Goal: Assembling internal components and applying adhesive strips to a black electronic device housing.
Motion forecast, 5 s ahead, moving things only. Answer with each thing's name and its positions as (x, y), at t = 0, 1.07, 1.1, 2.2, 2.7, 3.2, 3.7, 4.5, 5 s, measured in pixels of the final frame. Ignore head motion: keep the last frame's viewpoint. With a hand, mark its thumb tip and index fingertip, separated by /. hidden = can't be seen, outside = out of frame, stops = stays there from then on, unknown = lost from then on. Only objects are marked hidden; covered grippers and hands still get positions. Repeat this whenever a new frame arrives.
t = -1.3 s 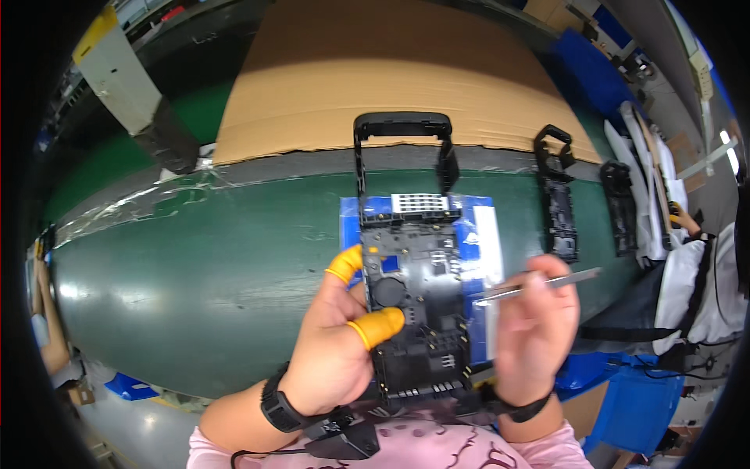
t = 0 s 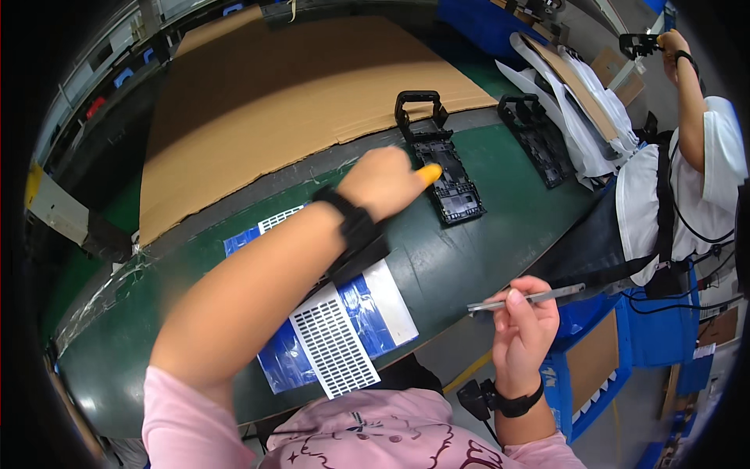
black plastic device housing: (441, 164) (194, 276) (196, 277) (244, 289) (241, 285) (188, 279) (243, 298) (245, 297) (231, 298)
metal tweezers: (527, 299) (384, 278) (386, 276) (314, 332) (320, 329) (376, 274) (330, 320) (304, 322) (322, 310)
left hand: (437, 174)/(397, 185) (162, 296)/(179, 279) (166, 294)/(182, 280) (225, 326)/(228, 291) (258, 364)/(225, 292) (163, 313)/(178, 276) (208, 319)/(224, 290) (208, 328)/(227, 293) (217, 336)/(213, 293)
right hand: (516, 294)/(521, 282) (356, 284)/(360, 271) (357, 283)/(361, 270) (291, 347)/(289, 327) (299, 341)/(302, 317) (350, 285)/(352, 273) (310, 330)/(313, 304) (280, 335)/(281, 312) (303, 311)/(317, 286)

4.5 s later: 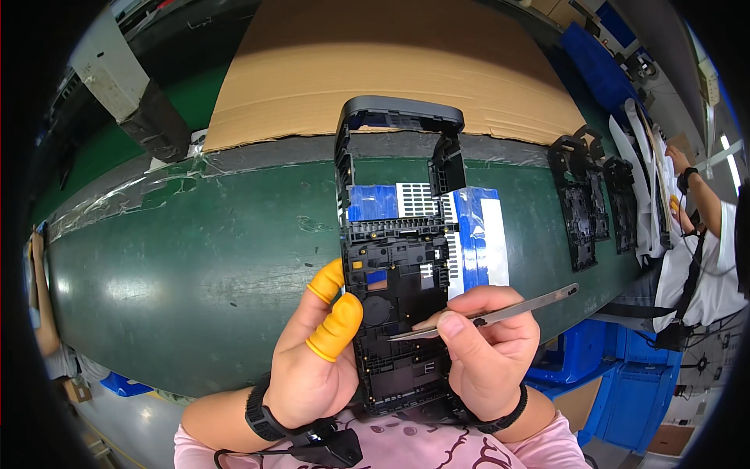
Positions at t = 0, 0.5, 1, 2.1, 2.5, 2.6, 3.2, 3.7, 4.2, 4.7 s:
black plastic device housing: (400, 267) (372, 263) (104, 185) hidden hidden hidden hidden hidden hidden hidden
black plastic device housing: (575, 208) (575, 208) (575, 208) (581, 210) (418, 230) (402, 229) (401, 228) (425, 246) (420, 240) (317, 223)
metal tweezers: (486, 318) (510, 309) (615, 305) (587, 353) (530, 291) (525, 285) (532, 294) (493, 328) (492, 324) (509, 282)
left hand: (345, 299)/(367, 254) (353, 313)/(343, 247) (78, 196)/(85, 187) (561, 181)/(551, 157) (338, 237)/(362, 210) (340, 251)/(347, 218) (346, 261)/(346, 229) (367, 285)/(380, 246) (408, 347)/(371, 245) (234, 255)/(274, 210)
right hand: (444, 326)/(453, 299) (489, 306)/(503, 282) (601, 294)/(600, 280) (581, 348)/(587, 338) (498, 292)/(502, 281) (493, 287)/(498, 277) (507, 295)/(514, 284) (451, 335)/(458, 311) (452, 333)/(459, 309) (481, 284)/(485, 272)

